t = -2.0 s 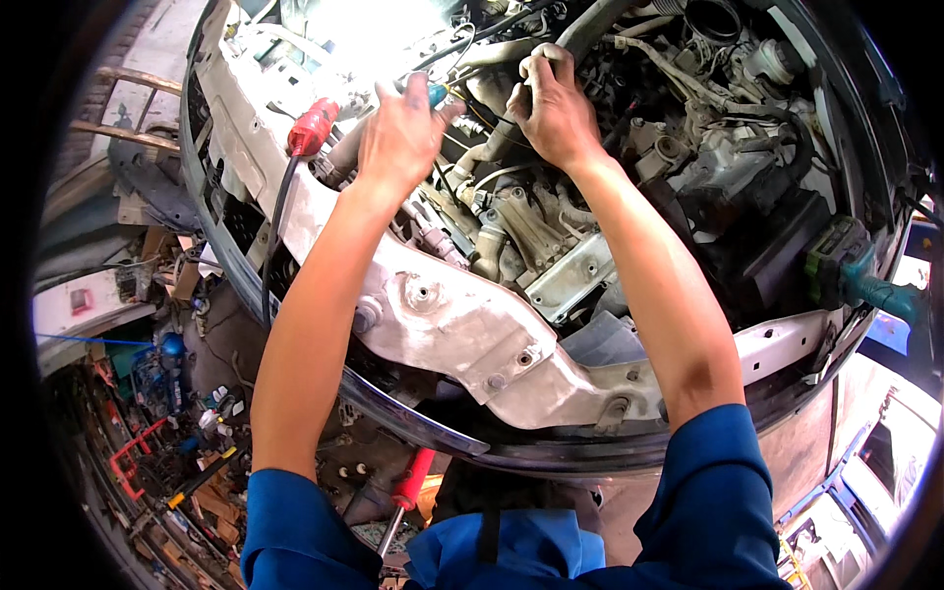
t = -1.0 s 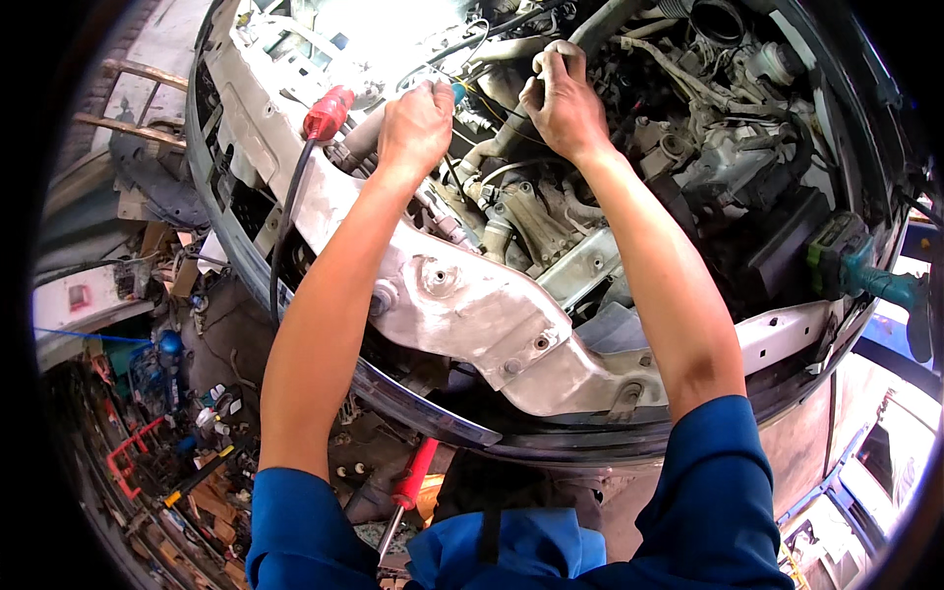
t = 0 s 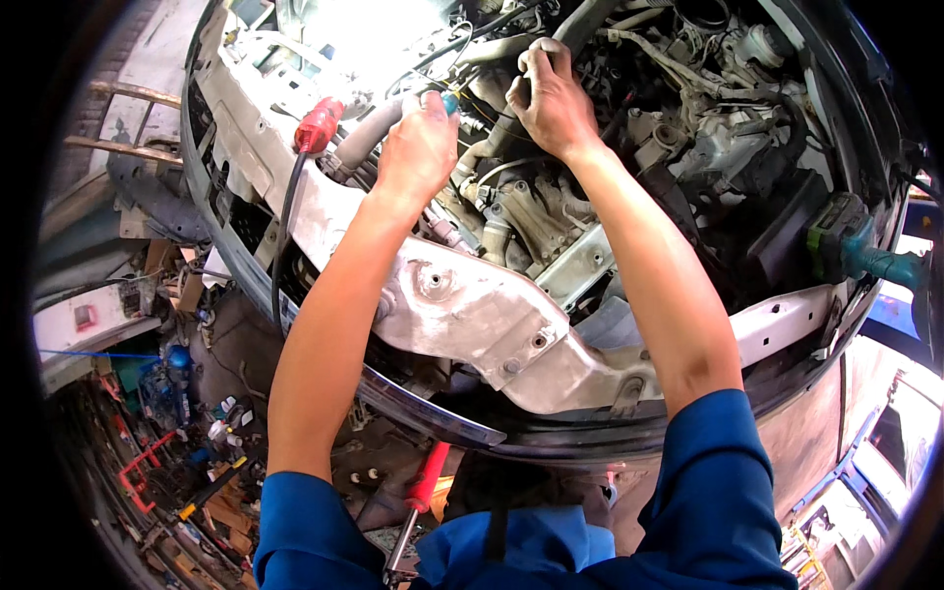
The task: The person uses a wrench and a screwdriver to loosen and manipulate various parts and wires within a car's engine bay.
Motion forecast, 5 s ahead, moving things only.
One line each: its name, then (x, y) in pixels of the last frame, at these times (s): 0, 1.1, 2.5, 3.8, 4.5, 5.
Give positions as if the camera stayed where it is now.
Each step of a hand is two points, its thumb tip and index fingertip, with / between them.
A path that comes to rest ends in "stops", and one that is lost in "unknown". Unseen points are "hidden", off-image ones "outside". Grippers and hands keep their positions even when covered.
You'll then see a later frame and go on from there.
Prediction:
teal-handled screwdriver with yellow collar: (456, 96) (446, 90) (447, 90) (449, 88) (388, 90) (387, 55)
left hand: (452, 115)/(428, 111) (448, 99)/(419, 94) (445, 109)/(427, 90) (452, 96)/(423, 89) (398, 73)/(389, 91) (364, 54)/(366, 72)
right hand: (508, 85)/(525, 60) (497, 88)/(521, 60) (513, 83)/(526, 61) (500, 84)/(518, 57) (535, 64)/(548, 38) (513, 92)/(526, 83)

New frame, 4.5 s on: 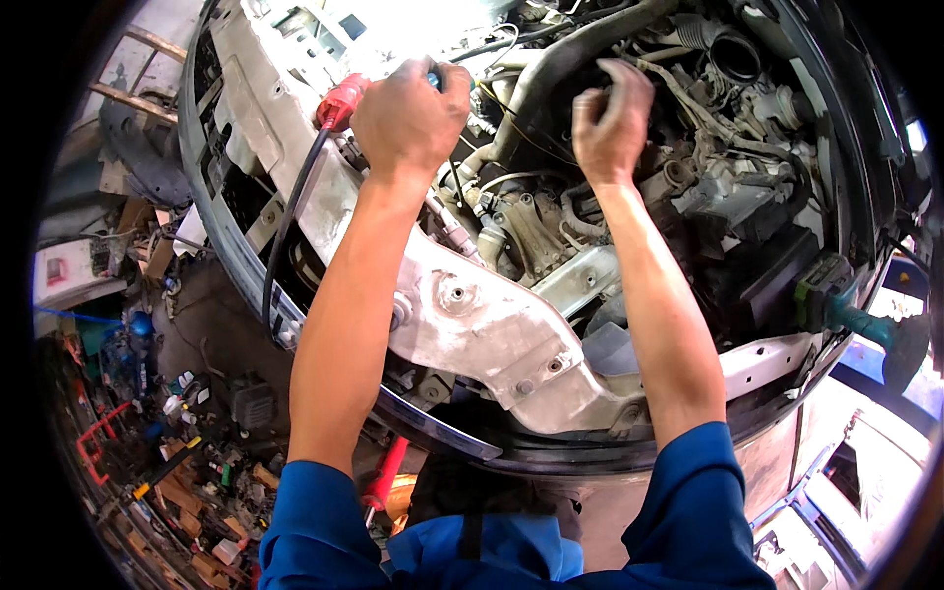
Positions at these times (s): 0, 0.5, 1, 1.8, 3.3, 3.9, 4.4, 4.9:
teal-handled screwdriver with yellow collar: (438, 78) (455, 42) (479, 38) (442, 45) (444, 134) (458, 167) (461, 158) (457, 188)
left hand: (455, 64)/(436, 79) (433, 35)/(424, 54) (449, 34)/(441, 57) (407, 30)/(402, 41) (421, 130)/(396, 142) (448, 164)/(421, 175) (447, 157)/(421, 166) (463, 158)/(430, 170)
right hand: (583, 86)/(603, 64) (542, 105)/(554, 97) (538, 88)/(543, 93) (520, 74)/(534, 82) (531, 72)/(531, 91) (512, 88)/(499, 100) (503, 82)/(509, 75) (553, 114)/(554, 108)

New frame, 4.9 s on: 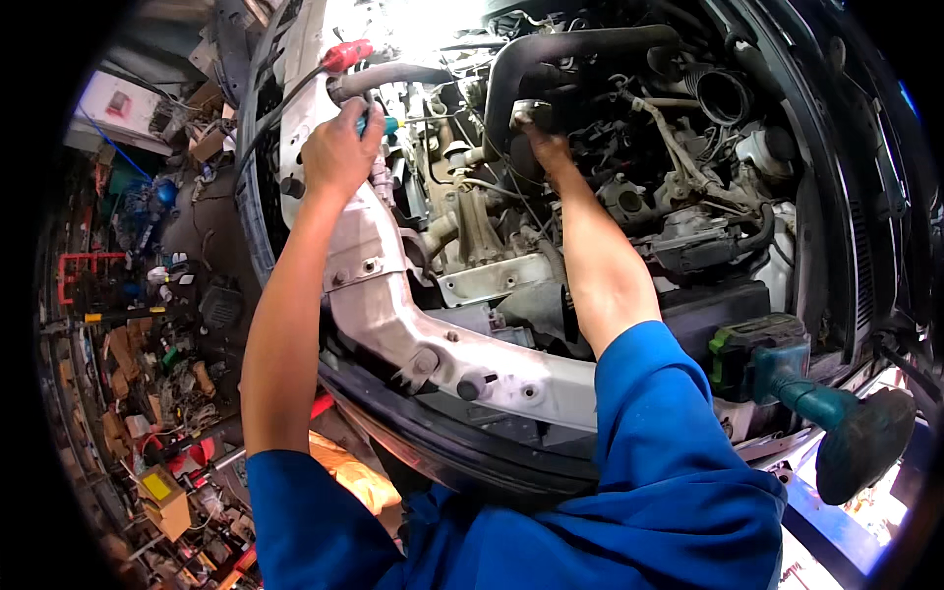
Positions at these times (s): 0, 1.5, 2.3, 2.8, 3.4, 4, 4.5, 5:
teal-handled screwdriver with yellow collar: (394, 124) (404, 103) (412, 105) (407, 112) (401, 106) (399, 123) (403, 128) (434, 128)
left hand: (401, 99)/(383, 107) (379, 83)/(372, 95) (394, 81)/(372, 88) (385, 88)/(371, 97) (397, 96)/(385, 104) (383, 105)/(373, 114) (390, 107)/(379, 115) (434, 127)/(418, 113)
right hand: (541, 118)/(554, 120) (492, 169)/(492, 161) (492, 182)/(500, 187) (472, 178)/(482, 176) (555, 142)/(556, 138) (481, 103)/(484, 91) (477, 128)/(479, 116) (429, 100)/(428, 141)

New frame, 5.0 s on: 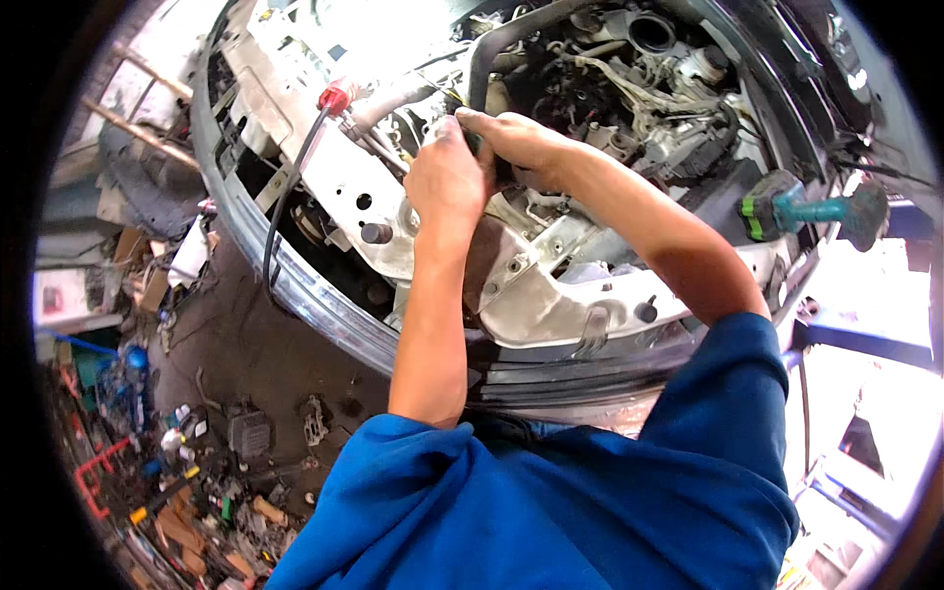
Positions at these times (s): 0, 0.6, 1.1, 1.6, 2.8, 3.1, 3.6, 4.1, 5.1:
teal-handled screwdriver with yellow collar: (472, 142) (505, 188) (511, 190) (506, 195) stops
left hand: (477, 140)/(448, 134) (460, 162)/(451, 161) (452, 192)/(449, 189) (448, 196)/(454, 200) stops
right hand: (463, 117)/(464, 156) (510, 191)/(532, 210) (521, 199)/(528, 203) (515, 201)/(521, 206) (520, 205)/(527, 208) (521, 206)/(528, 208) (523, 209)/(528, 209) stops

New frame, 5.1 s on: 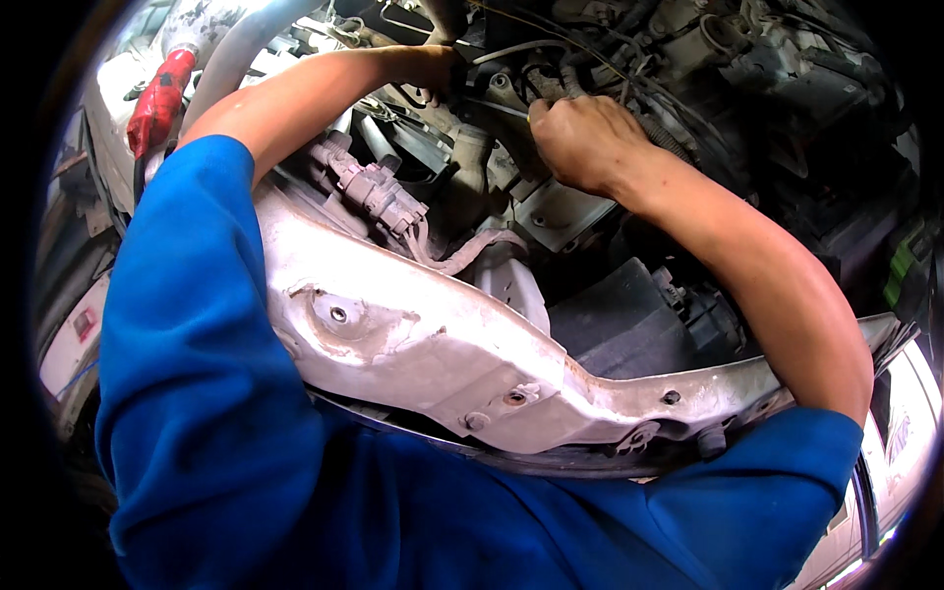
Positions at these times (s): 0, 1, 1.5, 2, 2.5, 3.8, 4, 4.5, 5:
left hand: (447, 100)/(462, 91) (447, 98)/(446, 81) (439, 100)/(455, 89) (455, 103)/(456, 92) (443, 100)/(455, 91) (440, 105)/(447, 90) (444, 108)/(445, 90) (443, 104)/(448, 98) (454, 104)/(443, 99)
right hand: (562, 136)/(561, 128) (562, 132)/(555, 123) (569, 122)/(562, 114) (558, 127)/(559, 128) (550, 129)/(554, 126) (554, 125)/(555, 119) (542, 122)/(558, 115) (534, 110)/(558, 108) (541, 121)/(562, 115)

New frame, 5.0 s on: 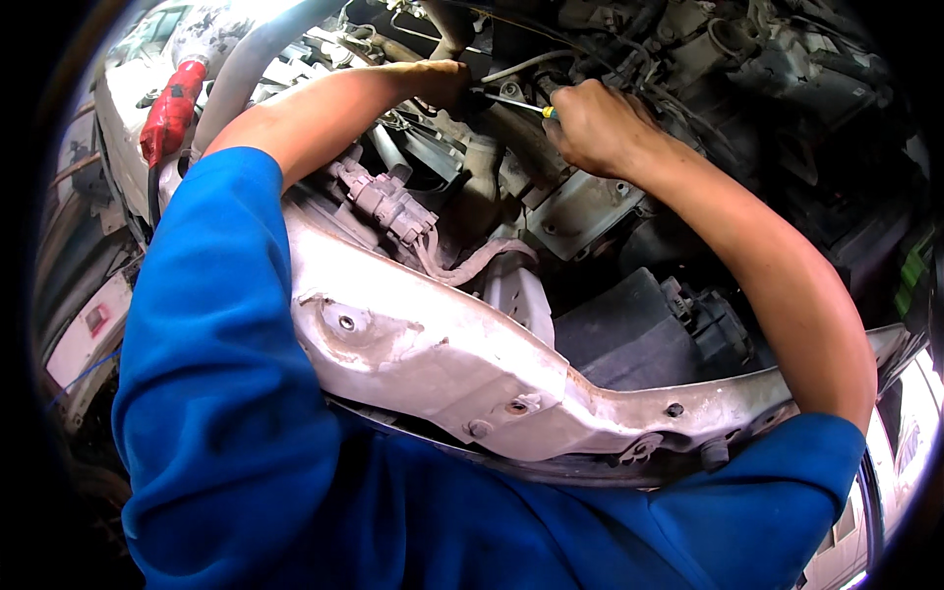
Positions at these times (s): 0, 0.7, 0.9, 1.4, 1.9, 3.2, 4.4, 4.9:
teal-handled screwdriver with yellow collar: (546, 111) (550, 117) (550, 117) (544, 115) (563, 141) (674, 191) (677, 169) (648, 173)
left hand: (468, 110)/(458, 105) (464, 111)/(450, 103) (468, 106)/(458, 101) (442, 92)/(457, 80) (458, 115)/(461, 100) unknown
right hand: (553, 128)/(574, 123) (558, 135)/(570, 122) (559, 134)/(570, 121) (573, 132)/(570, 122) (621, 189)/(620, 184) (731, 227)/(711, 216) (724, 202)/(709, 190) (691, 206)/(683, 195)

